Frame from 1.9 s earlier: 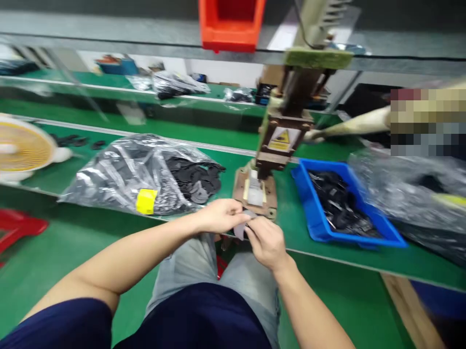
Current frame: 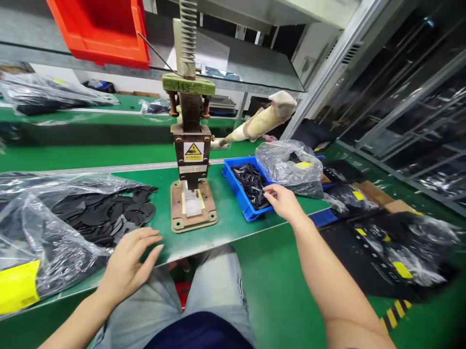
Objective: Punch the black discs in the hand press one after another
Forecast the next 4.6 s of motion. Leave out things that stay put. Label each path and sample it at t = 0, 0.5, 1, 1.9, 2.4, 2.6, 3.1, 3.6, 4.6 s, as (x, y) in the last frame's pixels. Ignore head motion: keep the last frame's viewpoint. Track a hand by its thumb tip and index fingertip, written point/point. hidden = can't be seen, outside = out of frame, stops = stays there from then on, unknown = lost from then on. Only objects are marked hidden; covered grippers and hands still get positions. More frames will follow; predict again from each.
tape-wrapped press lever: (255, 124) (255, 124) (255, 124) (255, 124) (257, 124) (250, 139) (231, 178) stops
small black plastic clip: hidden hidden (207, 237) (194, 241) (189, 195) (191, 193) (189, 193) hidden hidden
flat black curved disc: hidden hidden hidden hidden hidden hidden hidden (147, 187) (165, 204)
left hand: (157, 250)/(163, 241) (188, 247)/(190, 242) (189, 253)/(192, 240) (193, 248)/(190, 240) (185, 195)/(186, 195) (187, 196)/(191, 196) (183, 195)/(187, 194) (154, 190)/(140, 188) (167, 207)/(162, 209)
right hand: (264, 194)/(263, 192) (254, 186)/(258, 184) (212, 238)/(207, 224) (207, 245)/(195, 232) (278, 126)/(265, 92) (255, 138)/(256, 141) (231, 208)/(236, 217) stops

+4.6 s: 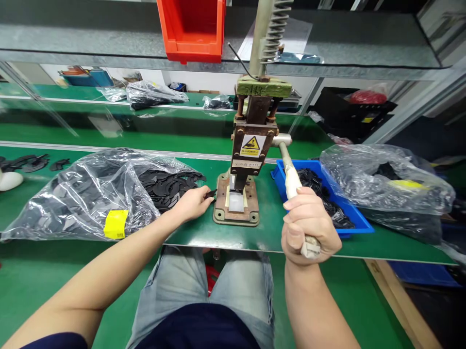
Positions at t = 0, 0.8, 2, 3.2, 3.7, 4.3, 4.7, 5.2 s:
tape-wrapped press lever: (293, 184) (294, 184) (294, 183) (289, 180) (289, 181) (288, 180) (288, 180) (351, 115)
flat black curved disc: (210, 195) (231, 187) (234, 192) (234, 192) (234, 192) (234, 192) (234, 192) (227, 198)
flat black curved disc: hidden hidden (198, 175) (227, 186) (227, 185) (227, 185) (226, 186) (217, 197)
left hand: (212, 198)/(207, 199) (237, 189)/(229, 189) (201, 180)/(189, 173) (231, 187)/(225, 188) (234, 188)/(228, 188) (231, 190)/(226, 189) (232, 191)/(228, 190) (224, 195)/(215, 198)
right hand: (289, 223)/(291, 231) (291, 223)/(290, 232) (286, 213)/(289, 218) (287, 210)/(291, 219) (285, 211)/(291, 218) (286, 212)/(291, 218) (289, 209)/(293, 217) (274, 180)/(288, 164)

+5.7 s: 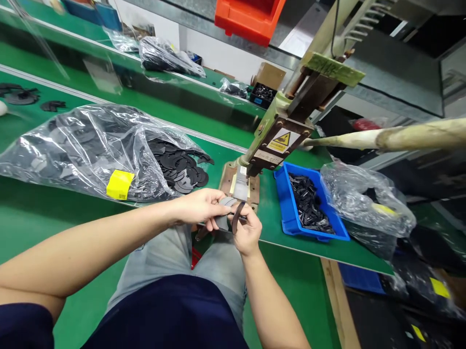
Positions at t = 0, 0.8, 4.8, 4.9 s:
flat black curved disc: (237, 216) (235, 210) hidden (23, 79)
flat black curved disc: (226, 210) (228, 218) hidden (16, 77)

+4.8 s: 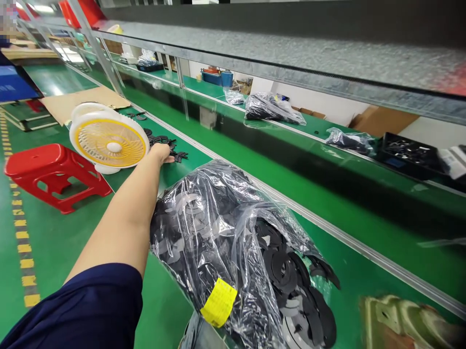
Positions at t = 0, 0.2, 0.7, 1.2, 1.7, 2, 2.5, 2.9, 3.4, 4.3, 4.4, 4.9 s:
black disc assembly: (180, 155) (180, 155) (184, 145) stops

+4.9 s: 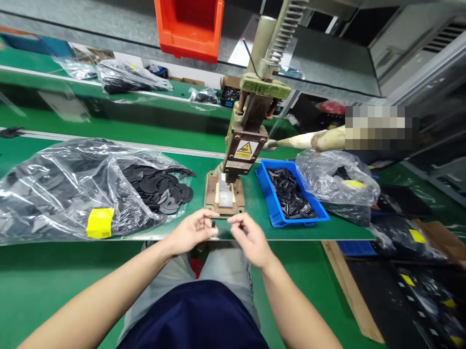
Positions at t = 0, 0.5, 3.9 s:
tape-wrapped press lever: (331, 140) (336, 138) (279, 183)
small black plastic clip: (213, 224) (225, 187) hidden
left hand: (218, 230)/(216, 220) (223, 188)/(225, 189) (199, 183)/(202, 180)
right hand: (233, 228)/(230, 222) (375, 144)/(357, 115) (274, 215)/(275, 222)

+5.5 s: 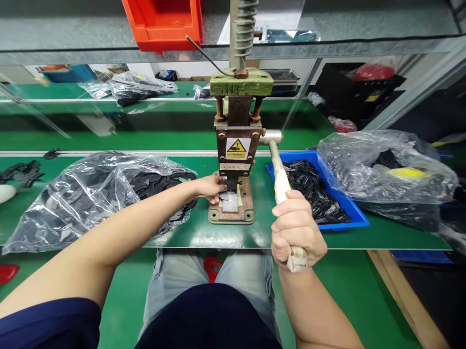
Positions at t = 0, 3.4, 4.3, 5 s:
tape-wrapped press lever: (282, 186) (283, 185) (283, 186) (361, 117)
flat black curved disc: (223, 184) (228, 190) (228, 190) (216, 208)
flat black curved disc: hidden (218, 183) (219, 184) (205, 204)
left hand: (232, 189)/(228, 188) (225, 188)/(217, 190) (226, 190)/(221, 189) (213, 203)/(206, 206)
right hand: (272, 235)/(275, 238) (275, 234)/(277, 237) (274, 233)/(277, 239) (247, 205)/(251, 192)

